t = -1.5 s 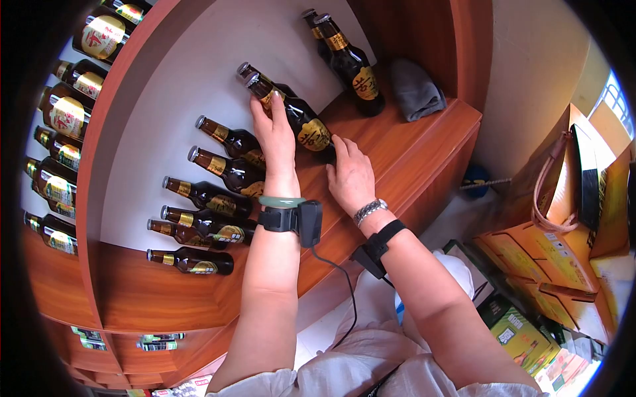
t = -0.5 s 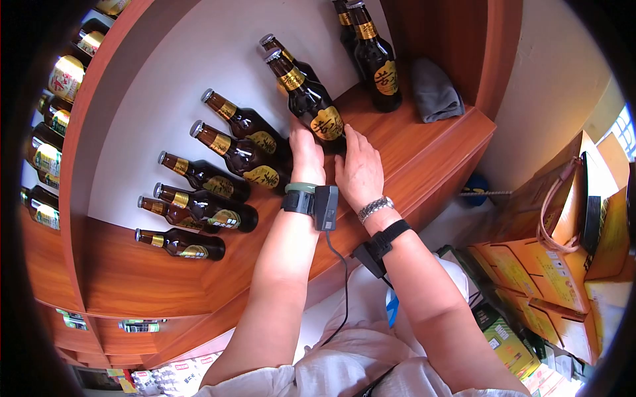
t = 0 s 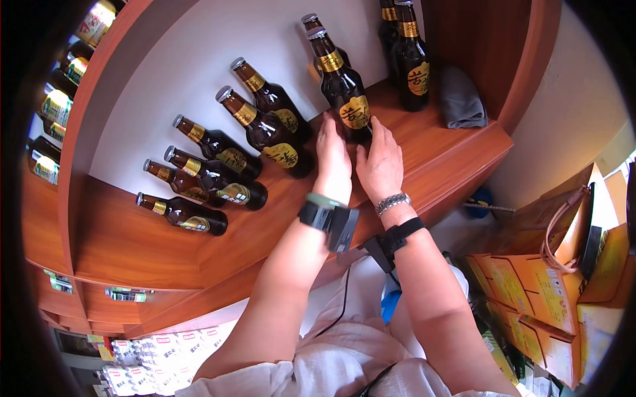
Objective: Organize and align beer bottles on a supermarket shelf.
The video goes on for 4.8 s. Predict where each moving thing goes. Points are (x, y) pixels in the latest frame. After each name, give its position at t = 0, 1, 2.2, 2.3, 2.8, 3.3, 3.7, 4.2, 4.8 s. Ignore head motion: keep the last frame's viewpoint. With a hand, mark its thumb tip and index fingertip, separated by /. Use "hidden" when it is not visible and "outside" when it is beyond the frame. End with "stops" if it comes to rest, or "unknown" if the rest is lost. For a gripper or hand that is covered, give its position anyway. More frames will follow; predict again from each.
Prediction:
brown beer bottle with green and gold label: (223, 184) (223, 184) (223, 184) (223, 184) (225, 173) (228, 167) (234, 166) stops
brown beer bottle with yellow label: (224, 150) (224, 150) (224, 150) (224, 150) (232, 127) (237, 129) (223, 151) (231, 172) (231, 175)
left hand: (323, 112)/(336, 106) (362, 235)/(363, 216) (222, 175)/(217, 157) (223, 173)/(220, 156) (234, 157)/(232, 146) (239, 163)/(233, 155) (237, 179)/(220, 175) (240, 207)/(222, 191) (251, 215)/(238, 193)
right hand: (363, 147)/(377, 119) (365, 165)/(368, 142) (255, 220)/(253, 191) (253, 220)/(252, 199) (258, 225)/(243, 208) (255, 221)/(245, 202) (259, 219)/(246, 199) (264, 214)/(248, 198) (267, 212)/(260, 198)

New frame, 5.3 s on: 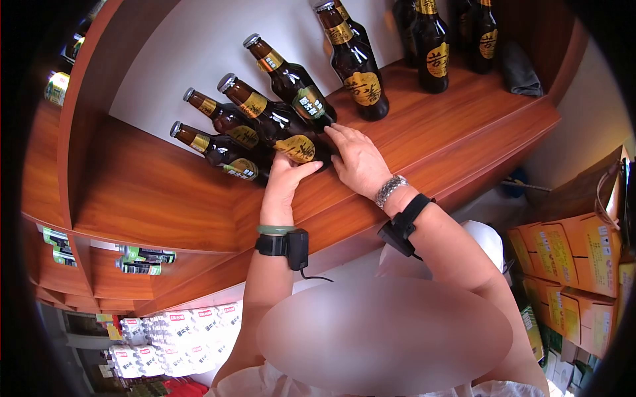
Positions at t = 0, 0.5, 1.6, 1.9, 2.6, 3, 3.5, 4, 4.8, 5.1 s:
brown beer bottle with yellow label: (280, 126) (281, 128) (286, 127) (286, 127) (288, 109) stops
brown beer bottle with green and gold label: (225, 154) (225, 154) (225, 154) (225, 154) (225, 154) (225, 154) (225, 154) (225, 154) (216, 156) (210, 149)
left hand: (320, 164)/(306, 134) (283, 132)/(295, 122) (282, 117)/(305, 108) (271, 129)/(288, 118) (322, 141)/(305, 123) (319, 136)/(299, 120) (321, 136)/(298, 120) (269, 170)/(231, 158) (247, 159)/(222, 158) (242, 155)/(217, 154)
right hand: (338, 155)/(330, 127) (339, 156)/(328, 136) (338, 156)/(330, 139) (339, 157)/(331, 140) (341, 155)/(336, 140) (341, 156)/(337, 143) (340, 158)/(335, 144) (340, 160)/(336, 151) (341, 164)/(334, 156) (341, 164)/(334, 156)

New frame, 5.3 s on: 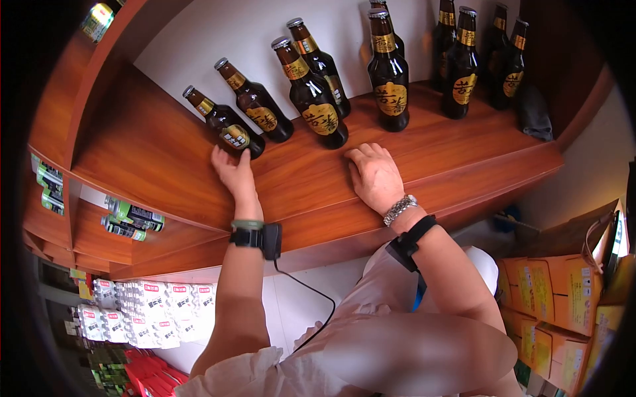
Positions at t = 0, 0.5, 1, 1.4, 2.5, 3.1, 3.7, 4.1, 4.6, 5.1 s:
brown beer bottle with green and gold label: (228, 126) (228, 126) (228, 126) (228, 126) (217, 118) (259, 105) stops
brown beer bottle with yellow label: (257, 104) (256, 104) (255, 105) (260, 126) (257, 140) (257, 140) (257, 140) (257, 140) (258, 137) (246, 134)
left hand: (246, 149)/(218, 144) (284, 123)/(264, 117) (289, 119)/(269, 110) (295, 146)/(276, 131) (245, 131)/(225, 121) (272, 122)/(262, 110) (279, 123)/(267, 114) (253, 127)/(251, 121) (292, 161)/(273, 142) (281, 153)/(255, 139)
right hand: (355, 165)/(350, 156) (356, 177)/(350, 165) stops

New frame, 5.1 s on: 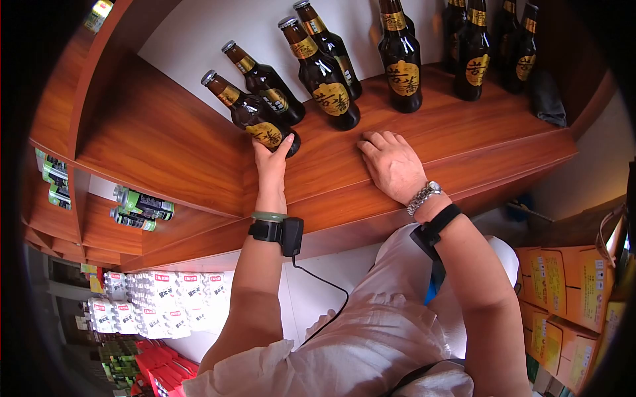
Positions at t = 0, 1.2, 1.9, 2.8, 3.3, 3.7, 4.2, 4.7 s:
left hand: (291, 135)/(264, 122) (295, 134)/(263, 124) (296, 140)/(258, 126) (295, 164)/(261, 147) stops
right hand: (370, 157)/(363, 144) (367, 157)/(355, 142) (362, 163)/(358, 138) (360, 164)/(358, 140) (358, 164)/(355, 137) (357, 165)/(354, 138) (355, 154)/(353, 137) (346, 137)/(348, 132)

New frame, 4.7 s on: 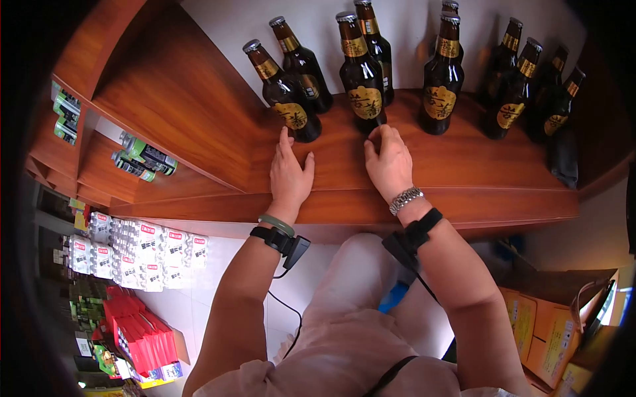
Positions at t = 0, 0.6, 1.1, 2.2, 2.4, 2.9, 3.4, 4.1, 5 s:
brown beer bottle with green and gold label: (304, 69) (304, 69) (304, 69) (303, 67) (303, 66) (287, 111) (288, 114) (288, 114) (288, 108)
brown beer bottle with yellow label: (285, 97) (285, 97) (284, 95) (253, 97) (253, 97) (253, 97) (247, 92) (302, 76) (302, 74)
left hand: (309, 154)/(284, 127) (301, 148)/(267, 126) (311, 108)/(265, 83) (319, 80)/(288, 70) (325, 78)/(290, 76) (314, 131)/(283, 110) (264, 116)/(239, 104) (317, 97)/(307, 71) (315, 135)/(295, 107)
right hand: (369, 143)/(372, 138) (329, 181)/(324, 169) (329, 186)/(324, 172) (340, 196)/(329, 174) (340, 197)/(330, 175) (341, 195)/(330, 175) (340, 193)/(329, 174) stops

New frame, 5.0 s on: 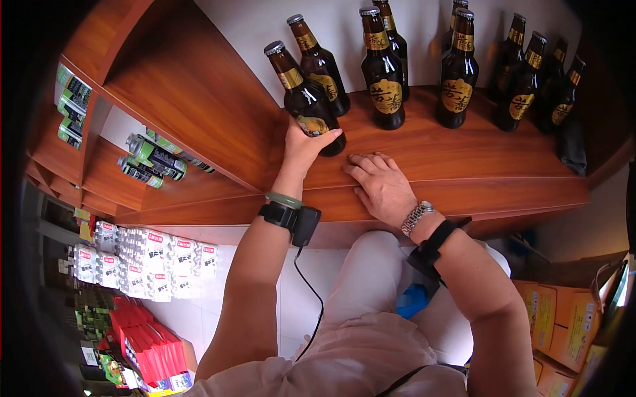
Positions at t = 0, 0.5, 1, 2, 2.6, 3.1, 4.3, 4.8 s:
brown beer bottle with green and gold label: (396, 54) (396, 54) (396, 54) (396, 54) (396, 54) (396, 54) (390, 49) (406, 65)
brown beer bottle with yellow label: (383, 75) (383, 75) (383, 75) (383, 75) (383, 75) (383, 75) (367, 84) (365, 83)
brown beer bottle with green and gold label: (307, 104) (300, 93) stops
left hand: (336, 131)/(314, 103) (330, 115)/(302, 92) (363, 125)/(336, 103) (339, 132)/(326, 111) (334, 124)/(308, 106) (334, 131)/(308, 111) (390, 113)/(358, 94) (391, 114)/(358, 94)
right hand: (360, 187)/(349, 167) (360, 187)/(349, 166) (362, 188)/(351, 166) (361, 186)/(351, 165) (361, 188)/(351, 166) (362, 186)/(352, 166) (378, 73)/(407, 63) (391, 95)/(422, 81)

